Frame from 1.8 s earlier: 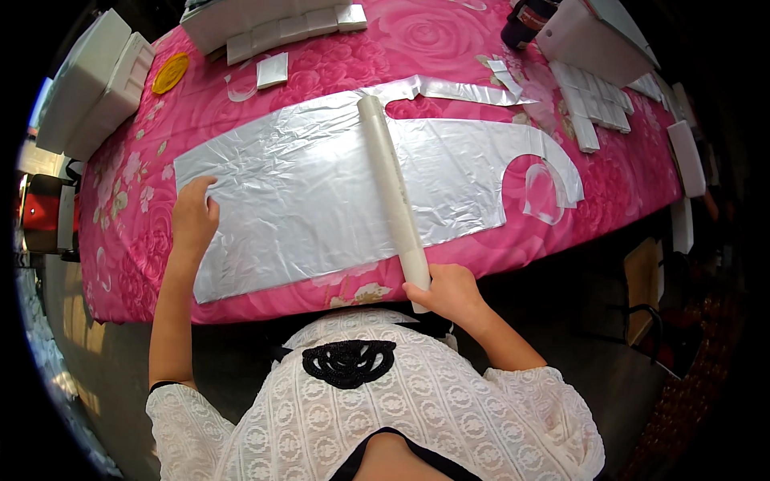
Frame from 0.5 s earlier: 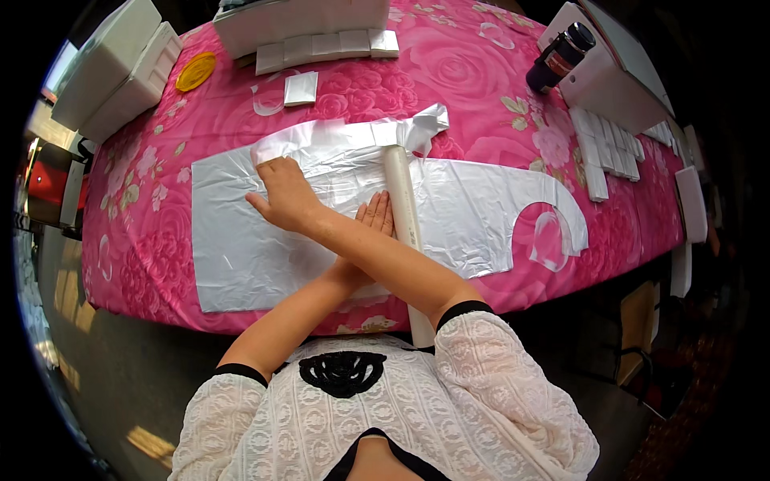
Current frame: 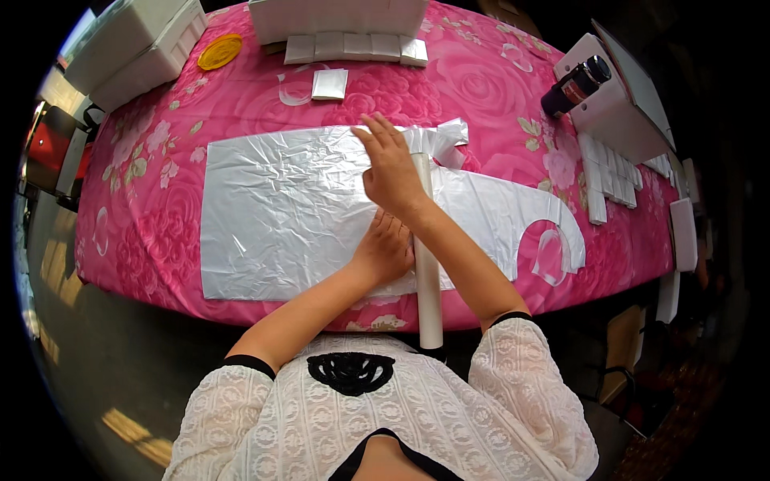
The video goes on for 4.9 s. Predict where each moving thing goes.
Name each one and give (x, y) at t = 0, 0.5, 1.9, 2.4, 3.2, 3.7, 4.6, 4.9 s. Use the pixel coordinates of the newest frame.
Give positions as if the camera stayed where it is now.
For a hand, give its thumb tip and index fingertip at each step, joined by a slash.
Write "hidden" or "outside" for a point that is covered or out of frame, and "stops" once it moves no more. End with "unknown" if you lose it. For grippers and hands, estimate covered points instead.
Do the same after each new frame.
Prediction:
white rolling tube: (426, 247) (426, 247) (216, 237) (231, 228) (311, 230) (314, 266) (315, 294) (293, 328)
thin white plastic apron: (319, 207) (321, 207) (223, 206) (245, 180) (321, 186) (333, 232) (336, 263) (421, 202)
left hand: (409, 248)/(407, 207) (409, 246)/(407, 203) (253, 334)/(222, 306) (231, 317)/(273, 295) (310, 322)/(326, 311) (289, 296)/(303, 318) (293, 338)/(301, 339) (268, 368)/(273, 360)
right hand: (375, 165)/(356, 128) (514, 173)/(507, 149) (214, 267)/(201, 242) (221, 199)/(232, 191) (294, 220)/(302, 192) (324, 206)/(329, 199) (376, 194)/(377, 199) (480, 151)/(480, 154)

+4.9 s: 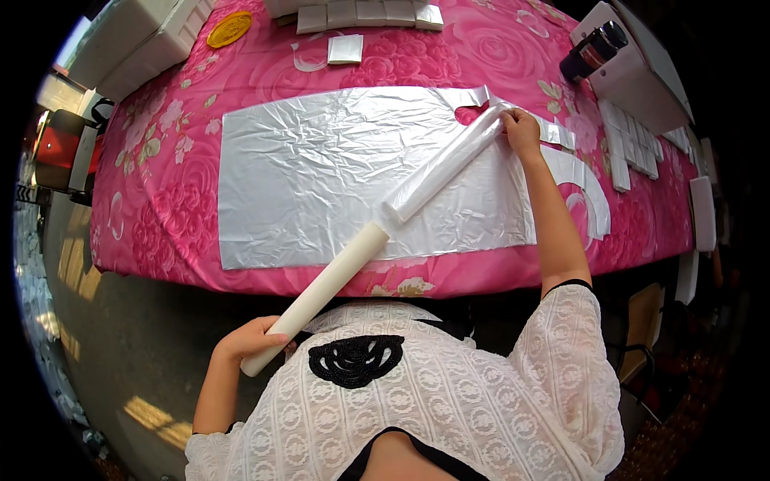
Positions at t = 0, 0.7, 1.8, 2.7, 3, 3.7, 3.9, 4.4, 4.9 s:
white rolling tube: (315, 297) (373, 212) (427, 194) (374, 122) stops
thin white plastic apron: (443, 166) (390, 173) (383, 212) (379, 204) (380, 207) (375, 171) (374, 172) (374, 174) (375, 206)
left hand: (290, 340)/(295, 332) (363, 276)/(379, 235) (383, 296)/(392, 245) (366, 296)/(386, 272) (361, 280)/(377, 257) (375, 227)/(365, 184) (383, 251)/(375, 200) (365, 217)/(368, 210) (363, 251)/(371, 220)
right hand: (501, 113)/(501, 117) (417, 114)/(421, 119) (457, 212)/(449, 182) (403, 237)/(368, 210) (395, 246)/(378, 224) (391, 196)/(396, 202) (391, 203)/(395, 197) (399, 200)/(381, 180) (399, 221)/(388, 214)

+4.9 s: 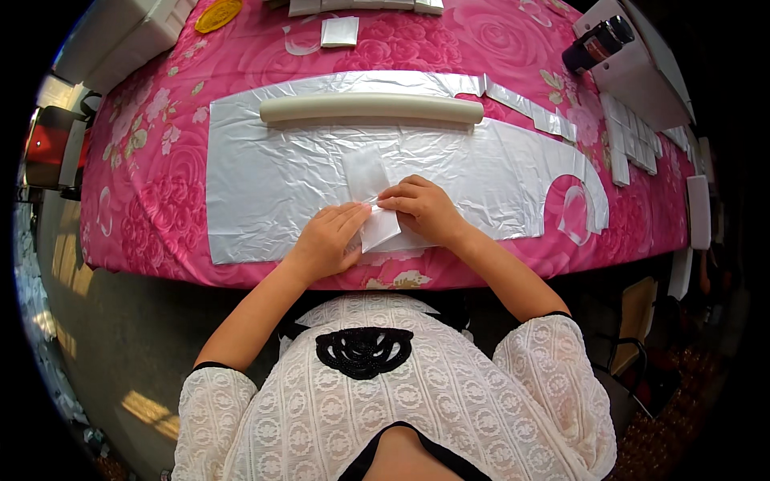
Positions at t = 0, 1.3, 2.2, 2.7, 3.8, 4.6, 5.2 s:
white rolling tube: (372, 107) (372, 107) (372, 107) (372, 107) (419, 186) (468, 184) (453, 186)
thin white plastic apron: (373, 200) (372, 175) (303, 203) (346, 32) stops
thin white plastic apron: (409, 162) (409, 162) (409, 162) (409, 162) (440, 169) (385, 177) (377, 170)
left hand: (358, 242)/(367, 210) (382, 218)/(353, 159) (296, 280)/(293, 268) (299, 288)/(298, 273) (436, 234)/(434, 181) (315, 182)/(319, 185) (372, 185)/(388, 159)
right hand: (396, 211)/(384, 204) (394, 192)/(403, 169) (323, 192)/(328, 187) (365, 47)/(374, 43) (579, 176)/(580, 172) (447, 269)/(470, 254) (445, 287)/(465, 286)

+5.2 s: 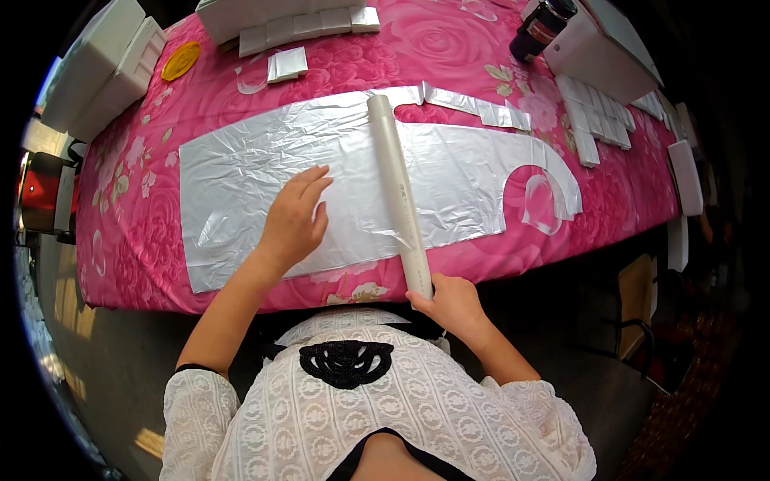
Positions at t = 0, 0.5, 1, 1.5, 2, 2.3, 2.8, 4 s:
thin white plastic apron: (325, 192) (311, 188) (306, 191) (310, 184) (294, 187) (286, 190) (287, 194) (270, 192)
left hand: (319, 206)/(330, 181) (385, 223)/(378, 182) (386, 225)/(379, 184) (387, 225)/(381, 183) (392, 220)/(383, 179) (330, 255)/(331, 230) (308, 225)/(281, 185) (359, 159)/(327, 111)
right hand: (408, 296)/(432, 293) (396, 246)/(422, 247) (421, 81)/(408, 85) (535, 45)/(521, 37) (214, 252)/(198, 203) (234, 194)/(234, 165) (270, 141)/(273, 132) (305, 197)/(288, 95)

